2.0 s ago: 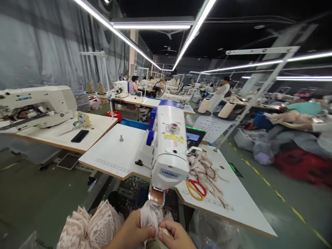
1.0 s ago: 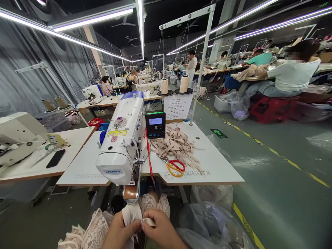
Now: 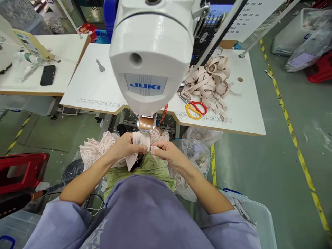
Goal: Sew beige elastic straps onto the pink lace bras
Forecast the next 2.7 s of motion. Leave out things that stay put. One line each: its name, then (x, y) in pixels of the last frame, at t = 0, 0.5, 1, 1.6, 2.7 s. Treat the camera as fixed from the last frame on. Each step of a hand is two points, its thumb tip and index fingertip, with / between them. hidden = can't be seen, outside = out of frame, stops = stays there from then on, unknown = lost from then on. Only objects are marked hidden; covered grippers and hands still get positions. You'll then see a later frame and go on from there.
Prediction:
pink lace bra: (140, 144) (142, 142) (127, 125) (132, 123) (134, 125)
left hand: (148, 150)/(144, 150) (129, 142)/(137, 134) (138, 146)/(143, 129) (141, 140)/(148, 126) (146, 137)/(146, 124)
right hand: (151, 152)/(149, 152) (154, 142)/(153, 140) (151, 125)/(155, 129) (153, 124)/(149, 124) (153, 122)/(149, 123)

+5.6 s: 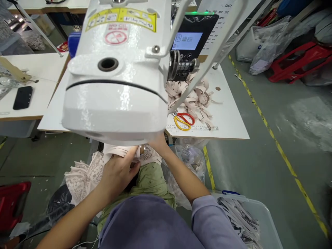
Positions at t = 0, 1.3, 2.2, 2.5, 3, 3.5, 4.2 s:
pink lace bra: (122, 151) (148, 173) (138, 173) (143, 165) (138, 168) (135, 168) (132, 168)
red and yellow scissors: (182, 120) (182, 120) (182, 120) (182, 120) (186, 132) (149, 189) (145, 194)
left hand: (136, 160)/(135, 143) (149, 196)/(156, 182) (139, 174)/(139, 183) (137, 168)/(132, 177) (130, 166)/(130, 174) (131, 169)/(132, 175) (125, 169)/(126, 178)
right hand: (141, 126)/(138, 125) (148, 197)/(159, 203) (144, 174)/(141, 171) (157, 159)/(151, 157) (187, 135)/(188, 127) (155, 189)/(155, 177) (156, 197)/(151, 181)

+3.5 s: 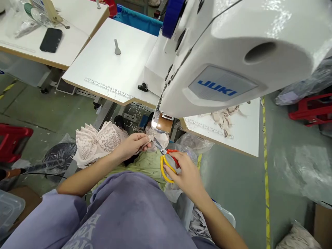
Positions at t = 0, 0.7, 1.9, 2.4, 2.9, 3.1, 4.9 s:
pink lace bra: (156, 139) (153, 138) (153, 138) (162, 145) (158, 151) (149, 130) (147, 123)
red and yellow scissors: (167, 159) (163, 162) (198, 123) (216, 113) stops
left hand: (153, 139)/(149, 145) (147, 137)/(143, 146) (145, 134)/(143, 143) (151, 151)/(151, 140) (157, 190)/(162, 138) (159, 150)/(161, 124) (154, 136)/(159, 121)
right hand: (166, 164)/(168, 154) (164, 170)/(164, 156) (197, 129)/(200, 122) (174, 136)/(174, 141) (173, 134)/(167, 135) (169, 122)/(172, 119) (170, 108)/(168, 107)

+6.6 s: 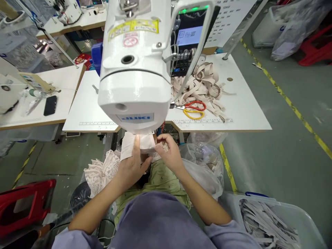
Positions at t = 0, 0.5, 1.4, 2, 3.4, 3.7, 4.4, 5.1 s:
pink lace bra: (137, 145) (157, 164) (158, 174) (158, 177) (188, 166) (169, 151) (156, 150) (158, 153)
pink lace bra: (103, 172) (103, 172) (103, 172) (103, 172) (103, 172) (103, 172) (104, 179) (182, 237)
left hand: (150, 159)/(137, 138) (174, 195)/(166, 165) (154, 178)/(150, 186) (153, 181)/(149, 189) (146, 163)/(149, 156) (148, 154)/(150, 150) (93, 192)/(92, 203) (165, 171)/(163, 176)
right hand: (154, 145)/(157, 140) (167, 159)/(165, 163) (166, 181)/(163, 184) (163, 186)/(159, 190) unknown

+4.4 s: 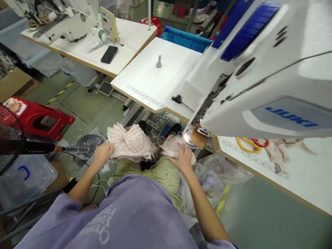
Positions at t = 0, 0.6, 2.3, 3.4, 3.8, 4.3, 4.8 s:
pink lace bra: (174, 147) (197, 152) hidden hidden hidden hidden hidden
pink lace bra: (130, 142) (258, 246) (204, 185) (204, 152) (202, 161) (205, 155) (206, 152)
left hand: (111, 146)/(107, 153) (198, 171)/(188, 173) (206, 173)/(199, 184) (185, 140)/(192, 132) (191, 141)/(195, 142) (189, 149)/(195, 149) (192, 147)/(197, 147)
right hand: (167, 155)/(176, 144) (211, 223)/(200, 216) (206, 165)/(184, 159) (210, 123)/(205, 124) (207, 123)/(202, 122) (208, 122)/(206, 115) (209, 121)/(206, 115)

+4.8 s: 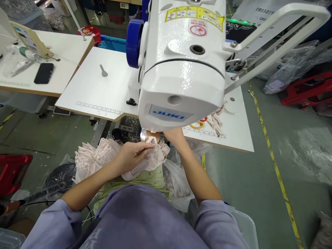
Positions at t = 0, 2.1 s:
left hand: (148, 150)/(154, 148) (150, 140)/(154, 139)
right hand: (158, 120)/(156, 115) (159, 121)/(160, 125)

